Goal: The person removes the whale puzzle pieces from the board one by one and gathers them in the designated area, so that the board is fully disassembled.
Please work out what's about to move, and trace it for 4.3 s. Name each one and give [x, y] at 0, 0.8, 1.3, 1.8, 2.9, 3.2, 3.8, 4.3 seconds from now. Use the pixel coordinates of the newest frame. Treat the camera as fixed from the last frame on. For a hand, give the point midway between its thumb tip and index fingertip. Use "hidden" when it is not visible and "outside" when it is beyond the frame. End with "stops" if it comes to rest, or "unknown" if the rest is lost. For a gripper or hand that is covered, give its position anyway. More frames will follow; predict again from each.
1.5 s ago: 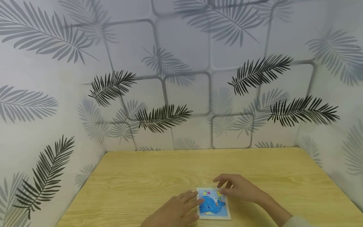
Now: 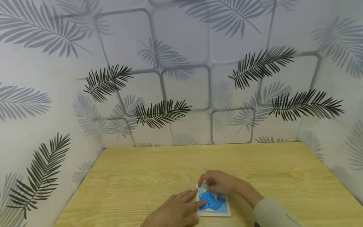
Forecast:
light blue corner puzzle piece: [202, 189] [202, 189] [202, 189] [202, 189] [203, 186] [207, 181] [215, 179] [234, 182]
right hand: [202, 182] [202, 183] [201, 183] [202, 183] [203, 178] [206, 174] [215, 173] [234, 175]

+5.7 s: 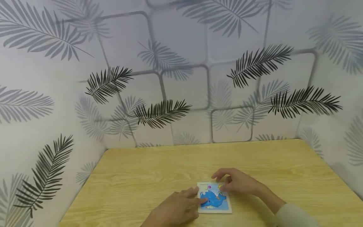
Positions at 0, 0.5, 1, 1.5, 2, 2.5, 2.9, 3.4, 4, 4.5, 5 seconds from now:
puzzle piece with pink spot: [212, 187] [212, 187] [212, 185] [214, 181] [237, 172] [256, 176] [259, 179] stops
right hand: [214, 178] [209, 182] [209, 182] [211, 176] [230, 167] [248, 170] [251, 171] [250, 173] [227, 176] [217, 181] [218, 182]

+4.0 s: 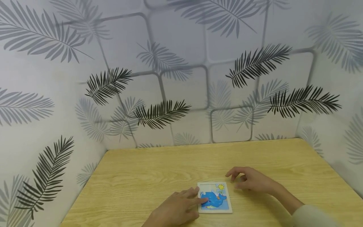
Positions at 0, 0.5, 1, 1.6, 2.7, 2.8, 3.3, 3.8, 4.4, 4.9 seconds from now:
puzzle piece with yellow sun: [221, 187] [221, 187] [221, 187] [222, 185] [243, 180] [249, 180] [271, 181] stops
left hand: [203, 199] [203, 199] [203, 199] [203, 200] [203, 200] [203, 200] [202, 208] [203, 205] [201, 204] [200, 207]
right hand: [227, 176] [217, 181] [218, 182] [218, 180] [237, 170] [244, 170] [263, 170] [265, 171] [251, 169] [224, 174]

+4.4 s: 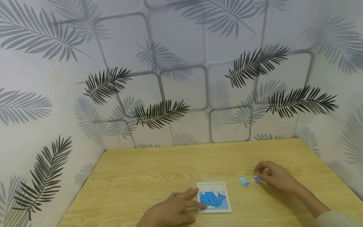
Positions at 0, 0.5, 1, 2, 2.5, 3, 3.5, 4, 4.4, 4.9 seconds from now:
blue whale head puzzle piece: [204, 196] [204, 196] [204, 196] [206, 195] [216, 189] [225, 186] [245, 187] [249, 191] stops
right hand: [250, 169] [223, 174] [205, 185] [204, 187] [213, 180] [224, 179] [240, 179] [244, 184] [243, 182] [232, 179]

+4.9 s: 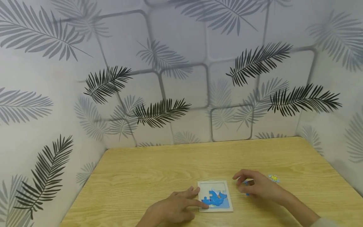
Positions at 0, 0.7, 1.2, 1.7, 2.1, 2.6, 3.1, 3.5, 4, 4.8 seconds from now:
blue whale body puzzle piece: [213, 195] [213, 195] [213, 193] [216, 192] [225, 188] [248, 186] [265, 190] stops
right hand: [233, 178] [211, 187] [210, 188] [210, 185] [221, 178] [242, 178] [257, 180] [258, 182] [245, 173] [221, 183]

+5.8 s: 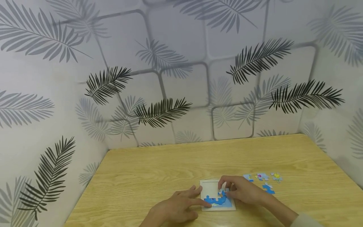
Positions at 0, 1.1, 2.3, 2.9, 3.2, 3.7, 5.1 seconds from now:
blue whale tail puzzle piece: [225, 190] [249, 182] [280, 187] [281, 189] stops
right hand: [220, 185] [245, 174] [272, 179] [273, 181] [269, 178] [234, 181] [207, 195]

